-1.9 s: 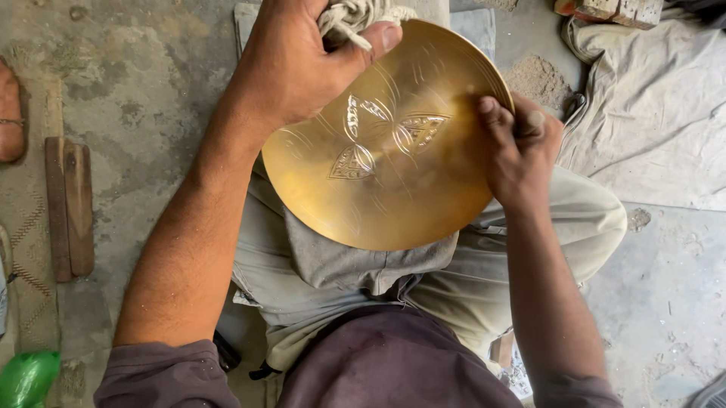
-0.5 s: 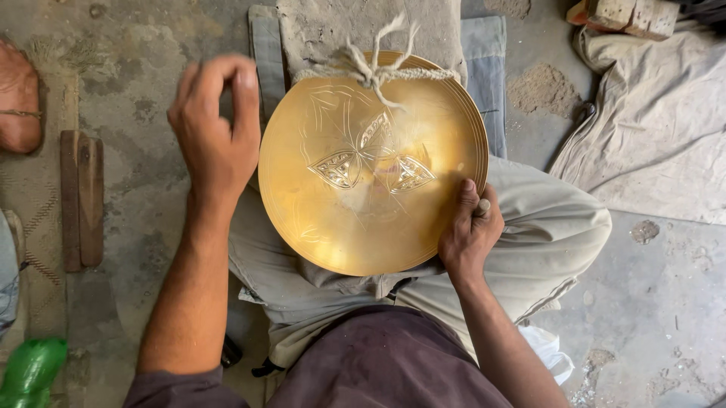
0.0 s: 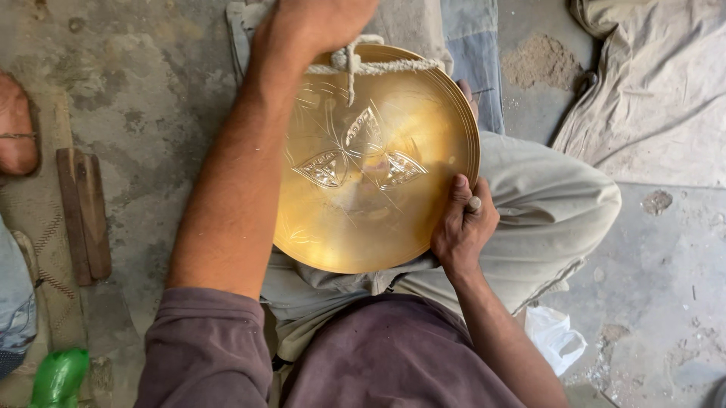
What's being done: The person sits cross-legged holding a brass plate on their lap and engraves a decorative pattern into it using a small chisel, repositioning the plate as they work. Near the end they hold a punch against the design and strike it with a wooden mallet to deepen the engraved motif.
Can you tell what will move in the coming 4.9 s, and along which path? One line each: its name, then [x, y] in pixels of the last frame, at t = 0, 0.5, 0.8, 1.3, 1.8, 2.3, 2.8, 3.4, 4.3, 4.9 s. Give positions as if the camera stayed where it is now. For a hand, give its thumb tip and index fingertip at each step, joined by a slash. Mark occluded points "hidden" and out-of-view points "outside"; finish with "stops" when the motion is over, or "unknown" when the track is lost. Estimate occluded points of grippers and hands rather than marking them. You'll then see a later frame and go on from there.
small metal chisel: [473, 205] [475, 192] [504, 260] [389, 284] [306, 219] [335, 184] [328, 174] [362, 151] [382, 155] [392, 160]
wooden mallet stick: [505, 346] [505, 346] [505, 346] [505, 346] [540, 351] [564, 355] [539, 332] [566, 153] [485, 136] [519, 121]
right hand: [461, 160]/[453, 179] [459, 178]/[460, 177] [482, 253]/[479, 248] [572, 280]/[576, 263] [517, 293]/[539, 271] [536, 324]/[540, 326] [521, 290]/[549, 297] [548, 203]/[578, 185] [505, 143]/[512, 132] [504, 175]/[515, 147]

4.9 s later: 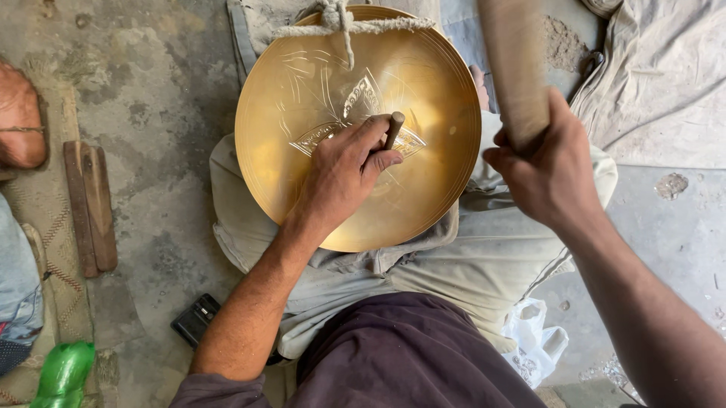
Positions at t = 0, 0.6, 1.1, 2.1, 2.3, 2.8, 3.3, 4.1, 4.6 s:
small metal chisel: [391, 134] [401, 142] [407, 149] [411, 161] [410, 166] [411, 169] [405, 175] [397, 180] [319, 156]
wooden mallet stick: [520, 79] [488, 130] [503, 120] [507, 165] [490, 187] [486, 190] [542, 171] [489, 186] [531, 174]
left hand: [403, 158]/[392, 122] [408, 165]/[406, 134] [410, 176]/[410, 140] [407, 186]/[416, 152] [406, 187]/[417, 154] [401, 190]/[416, 160] [392, 189]/[413, 163] [386, 193]/[403, 169] [343, 167]/[330, 158]
right hand: [507, 149]/[518, 119] [506, 163]/[520, 143] [511, 177]/[523, 159] [500, 216]/[523, 198] [504, 219]/[528, 200] [497, 227]/[521, 206] [496, 219]/[524, 201] [494, 225]/[517, 207] [505, 229]/[529, 213]

